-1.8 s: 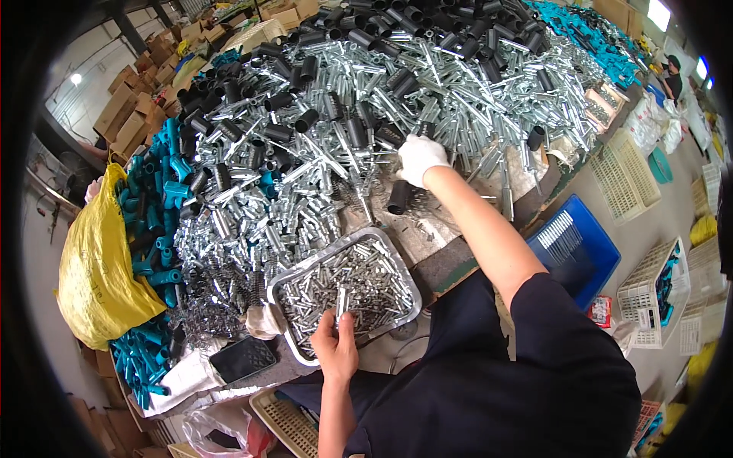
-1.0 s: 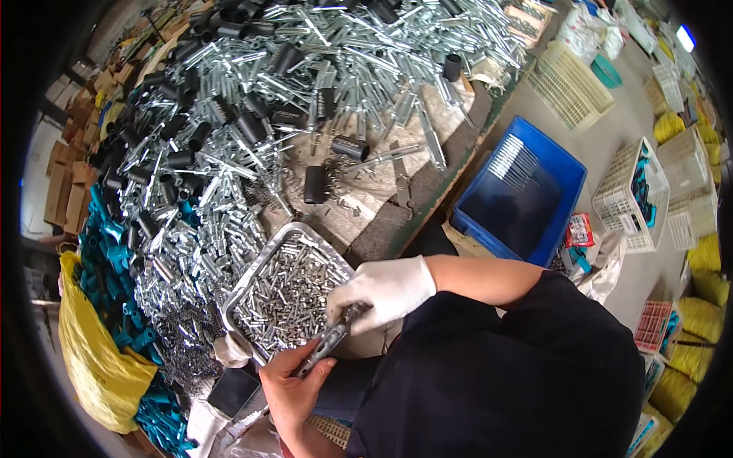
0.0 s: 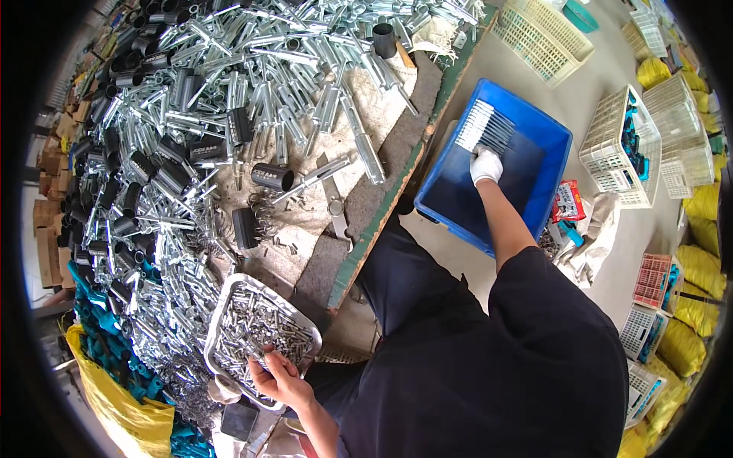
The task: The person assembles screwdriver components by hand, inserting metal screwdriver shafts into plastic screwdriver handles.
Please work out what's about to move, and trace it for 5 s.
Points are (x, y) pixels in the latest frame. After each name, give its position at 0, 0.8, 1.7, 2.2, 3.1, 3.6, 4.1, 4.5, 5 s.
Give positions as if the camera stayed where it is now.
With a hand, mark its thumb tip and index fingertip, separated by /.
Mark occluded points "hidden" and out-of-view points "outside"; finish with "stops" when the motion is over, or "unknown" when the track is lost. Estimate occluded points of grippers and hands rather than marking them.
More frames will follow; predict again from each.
silver metal barrel tube: (260, 357) (261, 357) (260, 356) (257, 356) (279, 375) (277, 384) (274, 380) (273, 378) (278, 372)
steel shaft with thin tip: hidden hidden (465, 171) (475, 178) (276, 301) (264, 336) (259, 336) stops
left hand: (264, 353)/(267, 348) (266, 352)/(268, 348) (268, 355)/(268, 347) (267, 359)/(270, 352) (281, 391)/(288, 387) (286, 392)/(273, 391) (283, 387)/(273, 389) (282, 387)/(271, 386) (286, 380)/(278, 382)
right hand: (473, 154)/(475, 154) (471, 155)/(478, 151) (465, 167)/(467, 165) (469, 167)/(469, 167) (272, 288)/(264, 287) (256, 327)/(256, 327) (248, 326)/(250, 321) (246, 323)/(248, 319) (253, 339)/(249, 333)

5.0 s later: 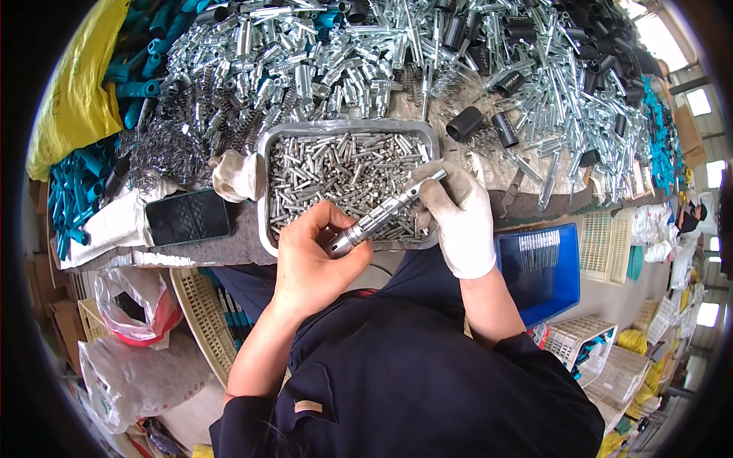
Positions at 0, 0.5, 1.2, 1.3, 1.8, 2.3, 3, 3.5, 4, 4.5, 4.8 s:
silver metal barrel tube: (364, 228) (368, 218) (371, 200) (372, 195) hidden hidden (379, 199) (369, 224) (366, 249) hidden hidden
steel shaft with thin tip: (421, 185) (405, 195) (397, 183) (398, 176) hidden hidden hidden (409, 201) hidden hidden hidden
teal slotted plastic sleeve: hidden hidden (94, 193) (94, 193) (94, 193) (93, 194) (204, 65) (469, 189) (416, 227) (374, 236) (319, 199)
left hand: (361, 243)/(345, 235) (363, 237)/(356, 225) (359, 213)/(353, 210) (361, 212)/(355, 210) (378, 214)/(373, 211) (381, 218)/(384, 186) (372, 214)/(370, 212) (360, 237)/(355, 236) (358, 233)/(363, 240) (367, 251)/(364, 231) (321, 223)/(318, 202)
right hand: (421, 183)/(414, 175) (422, 180)/(394, 178) (438, 56)/(429, 39) (273, 82)/(282, 41) (125, 140)/(122, 127) (106, 211)/(101, 200) (197, 21)/(217, 96) (488, 178)/(488, 171) (441, 200)/(432, 203) (393, 211)/(386, 216) (370, 178)/(367, 165)

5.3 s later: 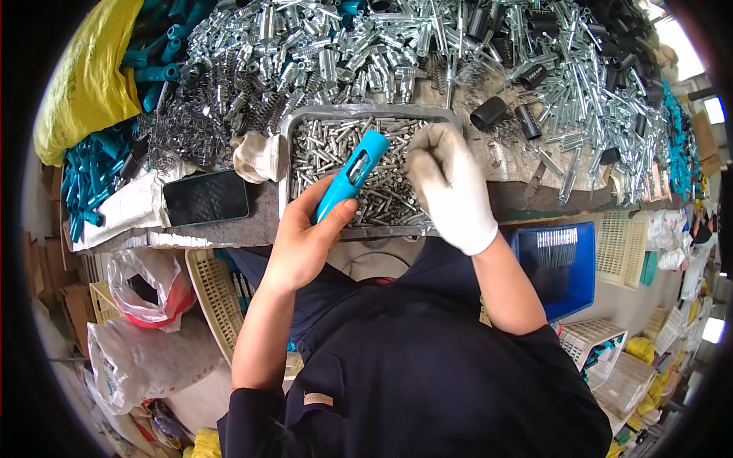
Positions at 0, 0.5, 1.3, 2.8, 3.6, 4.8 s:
silver metal barrel tube: hidden hidden (425, 193) (467, 250) (471, 264) (524, 222)
teal slotted plastic sleeve: (350, 179) (375, 175) (480, 156) (465, 178) (458, 182) (562, 179)
small steel pin: (417, 148) (384, 171) hidden hidden hidden hidden
left hand: (354, 202)/(349, 184) (380, 206)/(361, 178) (421, 186)/(409, 174) (418, 189)/(415, 181) (436, 182)/(425, 188) (508, 138)/(495, 108)
right hand: (412, 163)/(413, 154) (385, 178)/(400, 173) (499, 152)/(465, 144) (471, 181)/(452, 168) (478, 171)/(440, 178) (572, 183)/(549, 172)

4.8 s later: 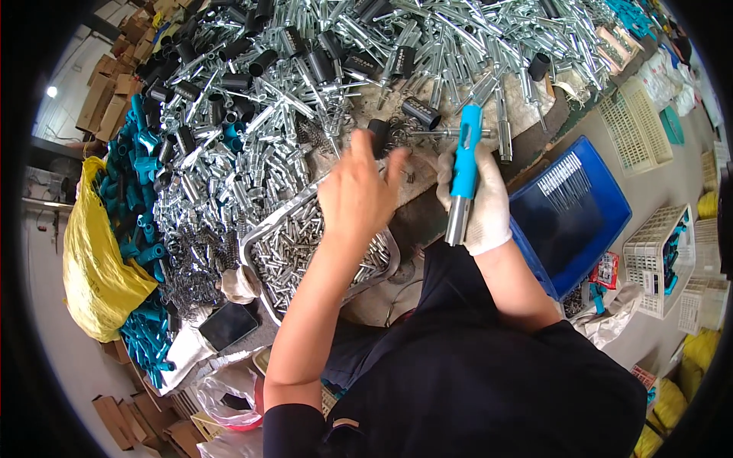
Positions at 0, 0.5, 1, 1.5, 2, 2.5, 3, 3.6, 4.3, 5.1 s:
silver metal barrel tube: (458, 220) (449, 244) (449, 292) (442, 253) (446, 253) (444, 254) (444, 255) (444, 254) (443, 255) hidden
teal slotted plastic sleeve: (466, 152) (431, 180) (411, 261) (408, 204) (413, 208) (411, 210) (410, 211) (410, 210) (408, 211) (408, 217)
black plastic collar: (377, 137) (348, 169) (379, 234) (398, 180) (399, 181) (397, 181) (396, 183) (396, 184) (396, 184) (394, 195)
left hand: (395, 154)/(368, 136) (326, 188)/(331, 164) (368, 218)/(364, 210) (324, 139)/(312, 152) (315, 161)/(301, 163) (313, 151)/(301, 158) (273, 143)/(266, 142) (280, 147)/(276, 135) (279, 156)/(273, 139) (370, 149)/(365, 119)
right hand: (485, 144)/(455, 152) (441, 173)/(422, 178) (396, 240)/(395, 261) (398, 190)/(401, 201) (404, 197)/(401, 200) (400, 195)/(399, 204) (397, 197)/(394, 200) (398, 198)/(393, 199) (397, 199)/(395, 201) (398, 213)/(397, 209)

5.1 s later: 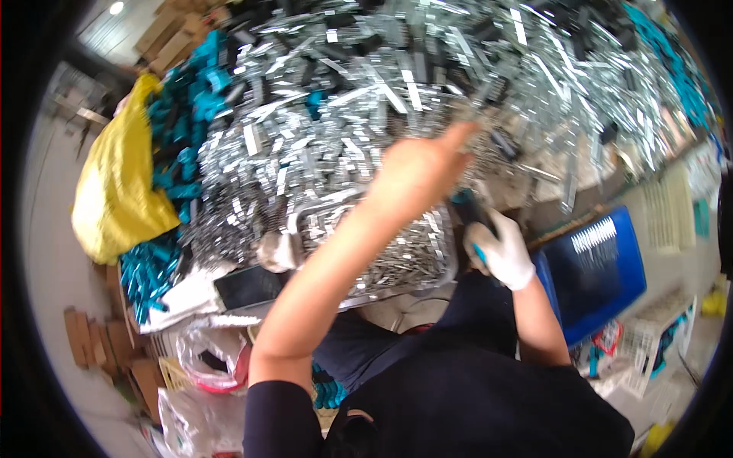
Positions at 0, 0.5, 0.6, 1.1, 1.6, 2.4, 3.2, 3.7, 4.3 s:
silver metal barrel tube: hidden hidden hidden hidden hidden (473, 329) (496, 321) (510, 315) hidden
teal slotted plastic sleeve: (474, 235) (489, 236) (484, 234) (489, 238) (464, 255) (439, 296) (449, 327) (489, 278) (499, 283)
black plastic collar: (467, 211) (489, 210) (483, 209) (487, 209) (448, 240) (416, 260) (429, 310) (474, 245) (492, 249)
teal and black pistol-grip handle: hidden (150, 183) (150, 183) (179, 180) (313, 187) (378, 179) (382, 235) (401, 188) (424, 170)
left hand: (465, 161)/(468, 132) (288, 76)/(277, 71) (188, 119)/(177, 119) (200, 176)/(184, 166) (328, 128)/(320, 93) (389, 185)/(358, 143) (315, 202)/(430, 183) (342, 163)/(380, 159) (357, 137)/(393, 139)
right hand: (468, 228)/(465, 224) (486, 220)/(483, 226) (480, 221)/(477, 224) (485, 221)/(482, 223) (442, 261)/(447, 239) (423, 287)/(422, 289) (444, 316)/(409, 326) (469, 272)/(456, 276) (489, 261)/(471, 287)

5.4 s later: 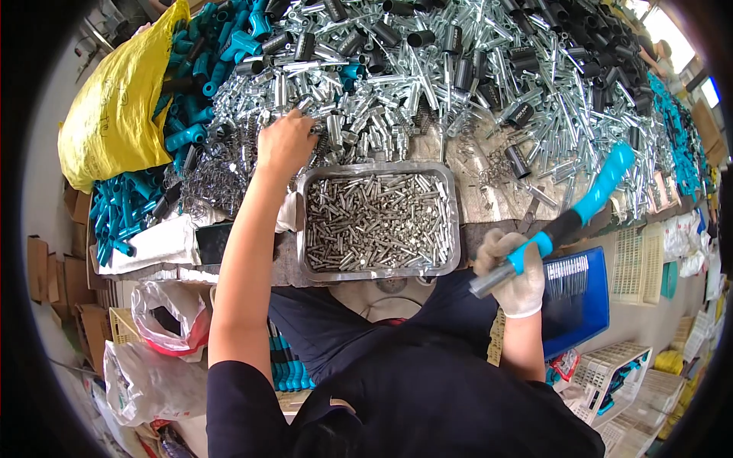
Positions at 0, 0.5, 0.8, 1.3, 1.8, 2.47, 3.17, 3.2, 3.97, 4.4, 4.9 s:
silver metal barrel tube: (493, 279) (466, 235) (456, 249) (454, 257) (459, 252) (445, 298) (382, 283) (383, 284) (371, 292) hidden hidden
teal slotted plastic sleeve: (531, 251) (516, 249) (506, 255) (507, 255) (509, 251) (498, 275) (402, 285) (401, 285) (388, 291) hidden hidden
black plastic collar: (562, 228) (551, 261) (545, 258) (548, 254) (549, 251) (551, 250) (418, 288) (414, 287) (395, 294) hidden hidden
teal and black pistol-grip handle: (605, 181) (600, 283) (598, 264) (603, 247) (605, 243) (636, 203) (454, 297) (446, 296) hidden hidden hidden
ribbed metal nozzle: hidden (418, 228) (412, 245) (406, 258) (414, 250) hidden hidden hidden hidden hidden hidden
left hand: (311, 137)/(303, 132) (401, 229)/(397, 220) (407, 251)/(399, 242) (416, 269)/(418, 236) (433, 255)/(426, 220) (443, 324)/(432, 314) (369, 284)/(377, 267) (368, 281)/(376, 263) (370, 271)/(367, 253) (430, 308)/(430, 297) (433, 305)/(432, 293)
right hand: (535, 246)/(497, 244) (472, 247)/(472, 221) (461, 257)/(455, 236) (461, 264)/(452, 241) (465, 255)/(460, 235) (445, 292)/(450, 284) (450, 305)/(450, 302) (438, 307)/(441, 304) (396, 298)/(392, 282) (401, 299)/(404, 292) (396, 311)/(394, 295)

